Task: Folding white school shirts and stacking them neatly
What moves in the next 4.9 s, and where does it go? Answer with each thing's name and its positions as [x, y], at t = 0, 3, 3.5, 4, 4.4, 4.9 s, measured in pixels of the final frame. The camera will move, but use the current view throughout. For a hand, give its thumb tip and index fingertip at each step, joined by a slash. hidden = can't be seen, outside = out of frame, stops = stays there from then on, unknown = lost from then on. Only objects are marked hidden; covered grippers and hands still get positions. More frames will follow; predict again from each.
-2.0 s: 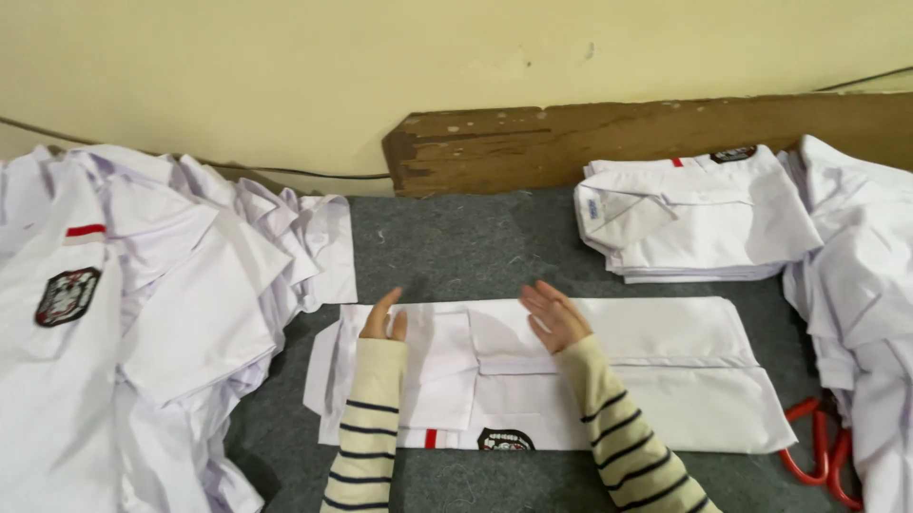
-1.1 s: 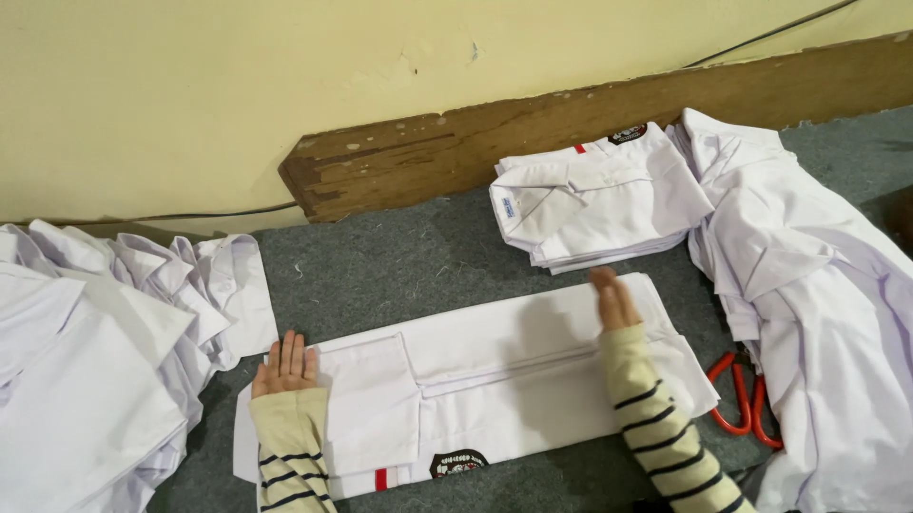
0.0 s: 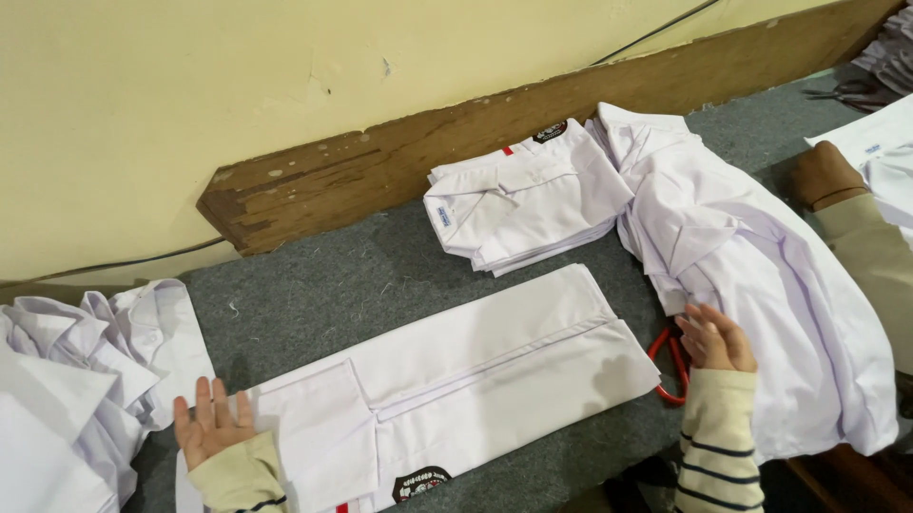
white school shirt with badge: [421, 392] [509, 367] [501, 351] [483, 376] [364, 423] [380, 409]
left hand: [197, 417]/[183, 399] [460, 320]/[453, 294] [426, 308]/[421, 290] [445, 365]/[448, 334] [254, 437]/[297, 396] [289, 429]/[271, 401]

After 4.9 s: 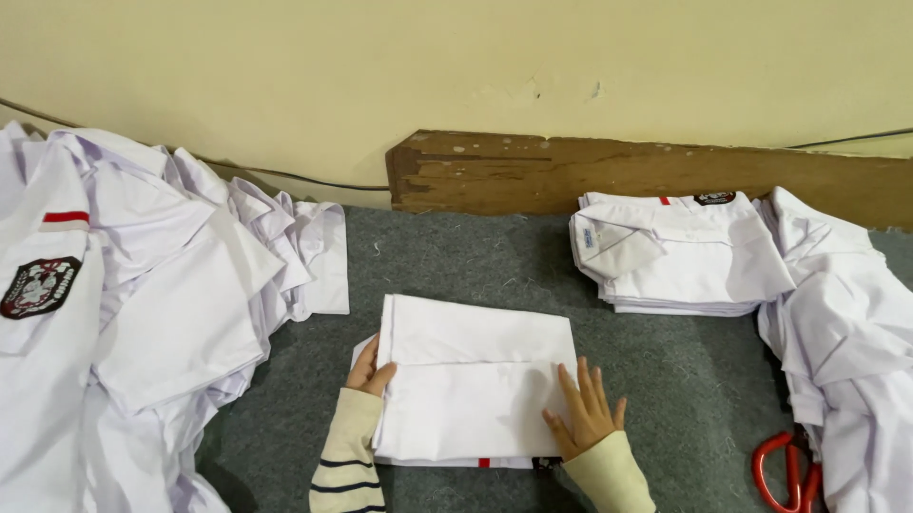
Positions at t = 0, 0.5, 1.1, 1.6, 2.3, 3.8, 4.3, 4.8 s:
white school shirt with badge: [474, 382] [480, 389] [504, 396] [510, 398] [516, 397] [508, 396] [507, 395] [494, 396]
left hand: [392, 365]/[381, 336] [399, 372]/[373, 336] [428, 390]/[399, 349] [431, 395]/[400, 355] [432, 385]/[406, 342] [499, 379]/[476, 337] [500, 377]/[477, 337] [365, 348]/[337, 317]
right hand: [546, 409]/[562, 367] [572, 471]/[602, 420] [629, 448]/[635, 432] [635, 471]/[636, 445] [620, 438]/[631, 412] [587, 308]/[587, 288] [545, 325]/[531, 318] [549, 325]/[540, 316]

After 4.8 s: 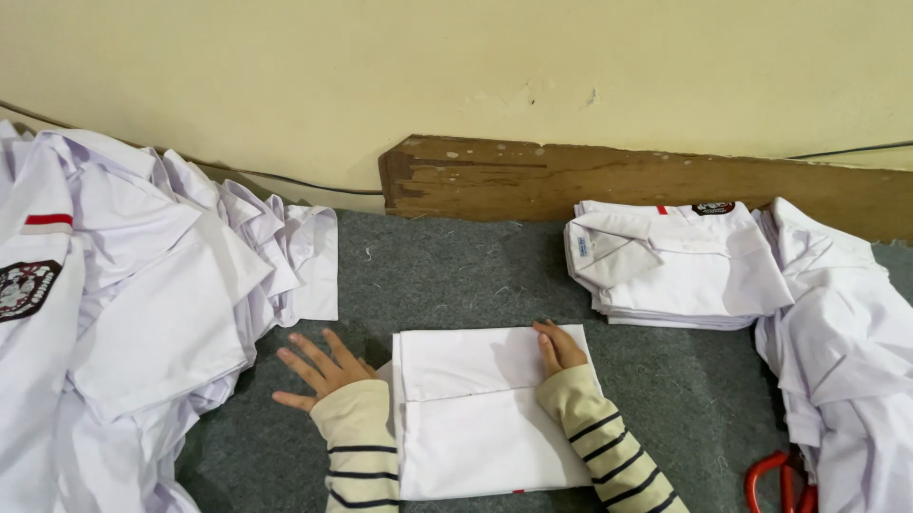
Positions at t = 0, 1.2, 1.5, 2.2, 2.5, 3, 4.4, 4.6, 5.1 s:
left hand: [352, 357]/[321, 328] [482, 443]/[470, 456] [424, 424]/[427, 382] [461, 391]/[465, 347] [328, 347]/[296, 331] [501, 378]/[503, 343] [466, 381]/[461, 339] stops
right hand: [542, 337]/[534, 327] [540, 343]/[534, 329] [540, 344]/[534, 330] [536, 343]/[530, 330] [537, 345]/[531, 329] [521, 357]/[523, 328] [608, 322]/[599, 312] [617, 313]/[573, 315] [544, 354]/[546, 326]

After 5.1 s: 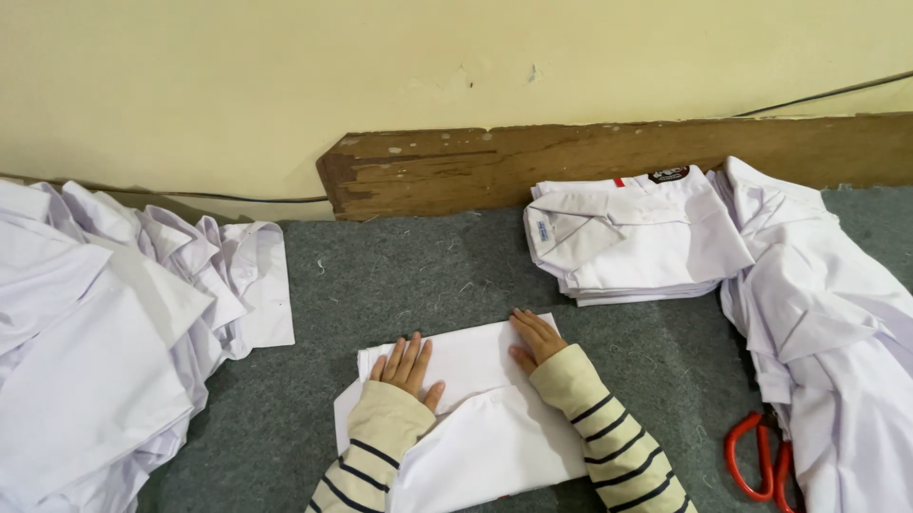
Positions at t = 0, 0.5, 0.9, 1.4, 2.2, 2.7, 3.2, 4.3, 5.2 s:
left hand: [439, 386]/[426, 343] [373, 384]/[355, 340] [403, 457]/[387, 440] [385, 423]/[383, 428] [386, 452]/[383, 452] [382, 449]/[374, 432] [412, 430]/[403, 386] [407, 414]/[326, 372] [360, 359]/[346, 315]
right hand: [512, 347]/[512, 317] [510, 347]/[512, 314] [513, 347]/[514, 314] [514, 348]/[516, 314] [525, 432]/[525, 385] [525, 431]/[520, 387] [528, 429]/[523, 386] [529, 427]/[525, 384] [519, 376]/[513, 345]

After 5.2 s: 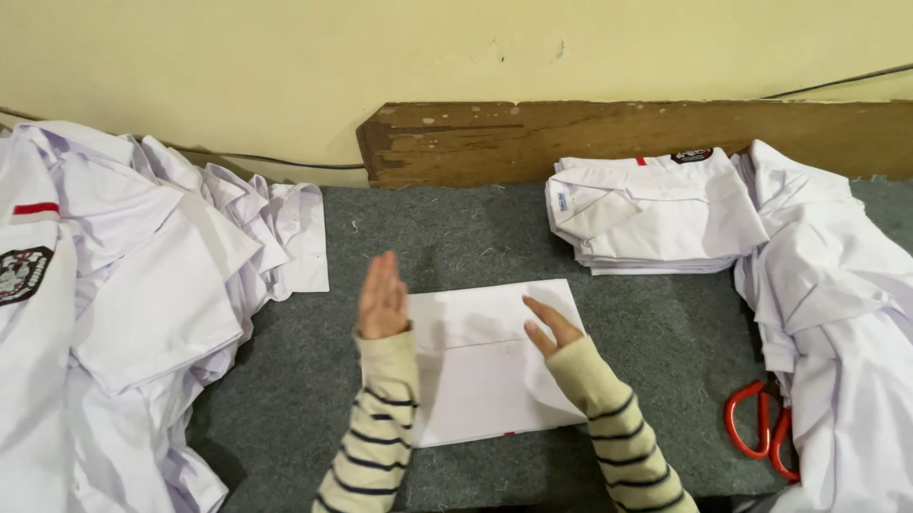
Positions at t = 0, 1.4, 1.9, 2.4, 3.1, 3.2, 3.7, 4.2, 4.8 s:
left hand: [384, 296]/[374, 261] [434, 333]/[436, 302] [418, 337]/[413, 309] [373, 354]/[365, 329] [341, 350]/[352, 329] [338, 358]/[358, 327] [425, 380]/[404, 342] [415, 387]/[398, 354] [382, 408]/[383, 390]
right hand: [526, 324]/[523, 298] [538, 339]/[503, 320] [629, 345]/[601, 326] [623, 342]/[595, 327] [618, 339]/[584, 327] [616, 338]/[583, 327] [613, 346]/[599, 333] [588, 344]/[594, 342] [572, 329]/[593, 319]

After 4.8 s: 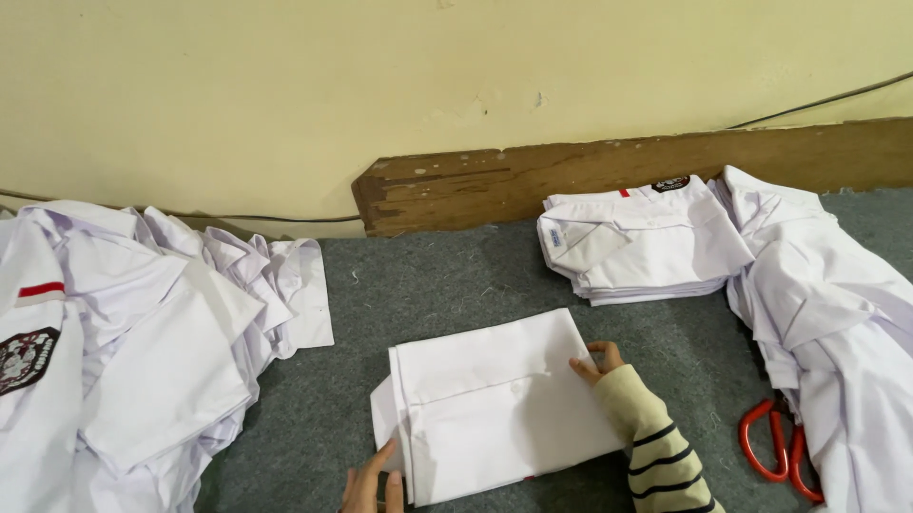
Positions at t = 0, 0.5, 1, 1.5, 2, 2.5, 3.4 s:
white school shirt with badge: [496, 403] [502, 376] [500, 203] [525, 359] [529, 358] [521, 409] [509, 403]
left hand: [393, 462]/[392, 442] [406, 472]/[409, 454] [397, 488]/[397, 464] [432, 467]/[431, 448] [459, 436]/[450, 434] [456, 455]/[444, 465] [445, 324]/[444, 335]
right hand: [572, 361]/[591, 349] [564, 326]/[567, 312] [533, 237]/[517, 217] [609, 464]/[609, 421] [601, 442]/[612, 443] [611, 437]/[611, 437] [552, 305]/[559, 310]

